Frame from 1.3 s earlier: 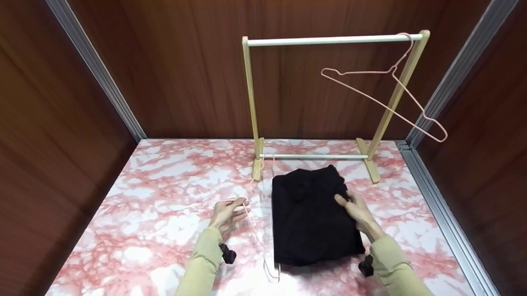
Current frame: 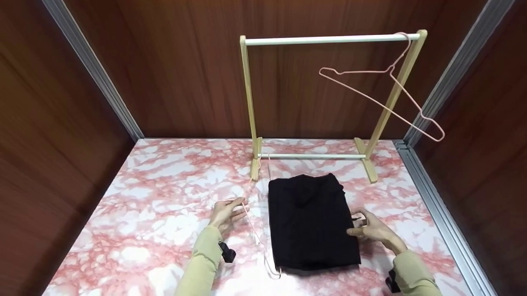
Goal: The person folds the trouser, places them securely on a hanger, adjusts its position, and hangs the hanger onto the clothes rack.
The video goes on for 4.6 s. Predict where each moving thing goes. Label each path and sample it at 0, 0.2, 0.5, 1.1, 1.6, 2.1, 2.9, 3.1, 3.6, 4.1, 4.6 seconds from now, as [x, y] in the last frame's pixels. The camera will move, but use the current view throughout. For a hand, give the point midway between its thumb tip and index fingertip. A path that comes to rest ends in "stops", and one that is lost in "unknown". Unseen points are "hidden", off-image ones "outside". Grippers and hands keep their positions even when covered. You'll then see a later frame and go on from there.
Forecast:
black folded trousers: [311, 223] [311, 223] [312, 223] [314, 222] [312, 222] [312, 222] [308, 221] [306, 220] [308, 216] [309, 209] [311, 202]
pink wire hanger: [251, 214] [252, 214] [251, 216] [255, 215] [254, 216] [253, 218] [250, 217] [248, 215] [254, 208] [265, 191] [278, 175]
left hand: [248, 196] [249, 197] [248, 200] [250, 198] [250, 199] [250, 201] [246, 200] [244, 198] [248, 185] [261, 167] [274, 152]
right hand: [351, 218] [349, 208] [343, 208] [351, 206] [289, 189] [285, 191] [302, 190] [317, 193] [330, 193] stops

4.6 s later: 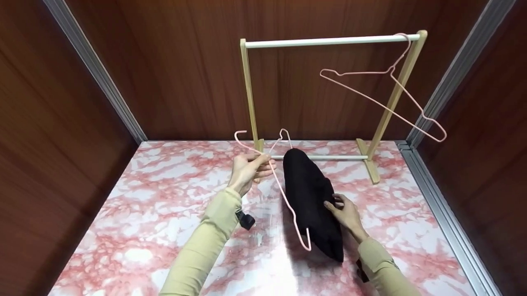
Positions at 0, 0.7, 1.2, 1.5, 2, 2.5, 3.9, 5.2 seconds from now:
black folded trousers: [312, 203] [311, 194] [308, 189] [305, 189] [289, 181] [306, 165] [311, 148] [314, 150]
pink wire hanger: [278, 177] [290, 162] [295, 153] [295, 150] [295, 134] [305, 120] [310, 93] [312, 98]
left hand: [274, 154] [289, 134] [294, 124] [296, 121] [298, 115] [302, 101] [306, 68] [304, 75]
right hand: [333, 196] [330, 171] [302, 157] [299, 153] [306, 146] [321, 125] [326, 94] [325, 101]

